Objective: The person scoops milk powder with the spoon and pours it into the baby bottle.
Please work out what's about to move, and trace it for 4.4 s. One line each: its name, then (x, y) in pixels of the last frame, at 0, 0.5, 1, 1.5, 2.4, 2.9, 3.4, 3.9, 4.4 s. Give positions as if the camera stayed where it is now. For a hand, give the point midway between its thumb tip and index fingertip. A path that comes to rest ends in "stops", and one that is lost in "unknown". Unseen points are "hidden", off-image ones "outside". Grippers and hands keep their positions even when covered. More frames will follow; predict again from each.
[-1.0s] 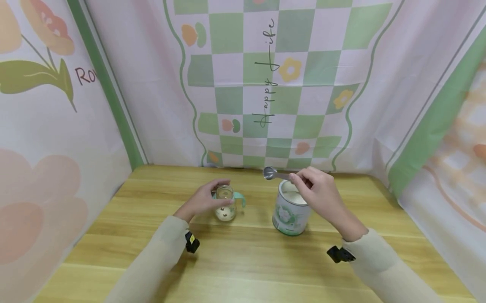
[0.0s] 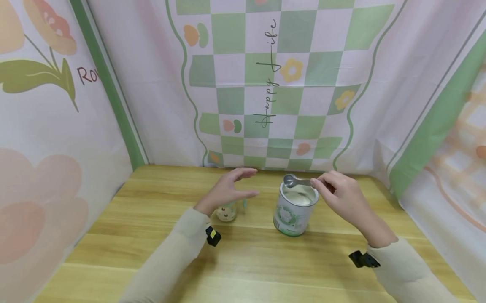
metal measuring spoon: (298, 182) (304, 189) (305, 192) (306, 194) (306, 197) (304, 200) (302, 200) (302, 194) (301, 189)
left hand: (268, 182) (289, 192) (303, 194) (309, 196) stops
right hand: (324, 187) (326, 188) (325, 189) (324, 192) (320, 194) (318, 199) (315, 198) (320, 193) (326, 189)

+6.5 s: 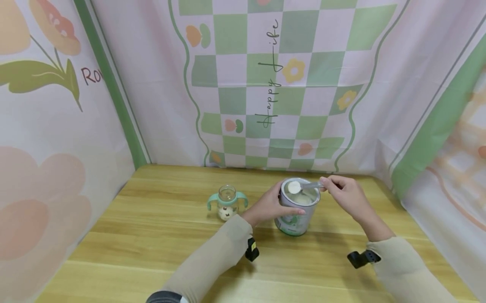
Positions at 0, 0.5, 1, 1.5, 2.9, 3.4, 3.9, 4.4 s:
metal measuring spoon: (305, 186) (303, 184) (300, 180) (289, 178) (250, 180) (244, 181) (239, 183) (237, 185)
left hand: (310, 195) (304, 191) (296, 185) (285, 181) (241, 187) (241, 195) stops
right hand: (331, 184) (330, 182) (328, 179) (315, 174) (275, 178) (267, 179) (260, 182) (257, 185)

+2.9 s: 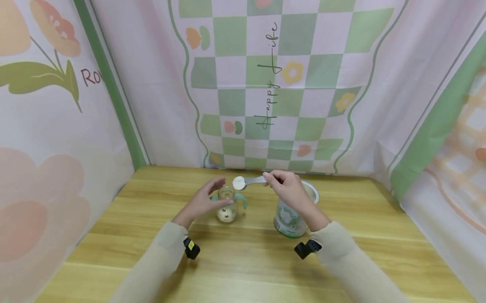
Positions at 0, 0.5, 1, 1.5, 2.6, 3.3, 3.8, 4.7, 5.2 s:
metal measuring spoon: (249, 181) (243, 182) (238, 184) (236, 186) (232, 192) stops
right hand: (274, 179) (266, 180) (259, 183) (256, 186) (251, 195) (251, 199) stops

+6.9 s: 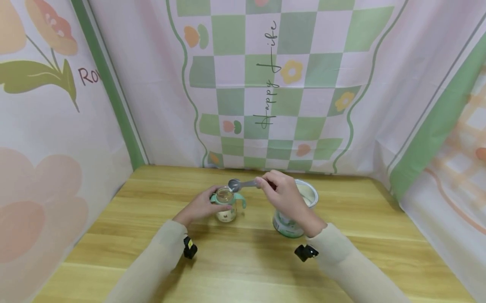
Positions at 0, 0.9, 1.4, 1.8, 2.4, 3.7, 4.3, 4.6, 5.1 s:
metal measuring spoon: (243, 184) (262, 183) (282, 181) (296, 181) (303, 190) (298, 192) (294, 194) (293, 196) (293, 198)
left hand: (240, 197) (248, 192) (256, 187) (270, 184) (288, 190) (309, 196) stops
right hand: (267, 185) (288, 183) (309, 182) (323, 183) (326, 190) (316, 195) (309, 196) (307, 197) (306, 199)

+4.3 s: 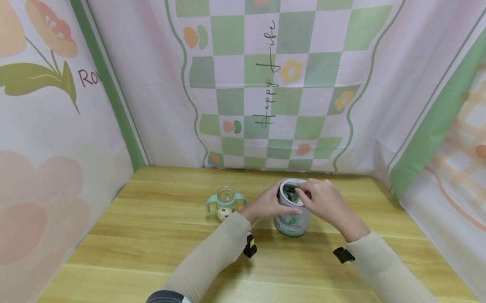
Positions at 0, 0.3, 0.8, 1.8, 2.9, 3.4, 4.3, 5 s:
metal measuring spoon: (295, 193) (293, 195) (293, 198) (299, 193) (300, 190) (300, 190) (304, 187) (304, 181)
left hand: (309, 195) (309, 196) (308, 196) (308, 195) (307, 195) (308, 195) (304, 191) (294, 186)
right hand: (309, 195) (308, 196) (307, 198) (315, 191) (322, 190) (325, 189) (331, 184) (331, 178)

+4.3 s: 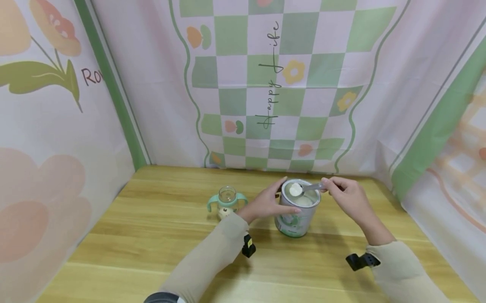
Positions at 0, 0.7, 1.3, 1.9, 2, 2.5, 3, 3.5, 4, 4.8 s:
metal measuring spoon: (306, 188) (306, 182) (293, 180) (276, 179) (273, 179) (258, 181) (246, 182) (240, 183) (237, 186) (234, 192)
left hand: (306, 192) (296, 187) (283, 183) (264, 181) (260, 182) (246, 187) (241, 194) stops
right hand: (332, 185) (333, 180) (320, 176) (301, 176) (297, 176) (281, 178) (270, 180) (262, 181) (256, 184) (250, 192)

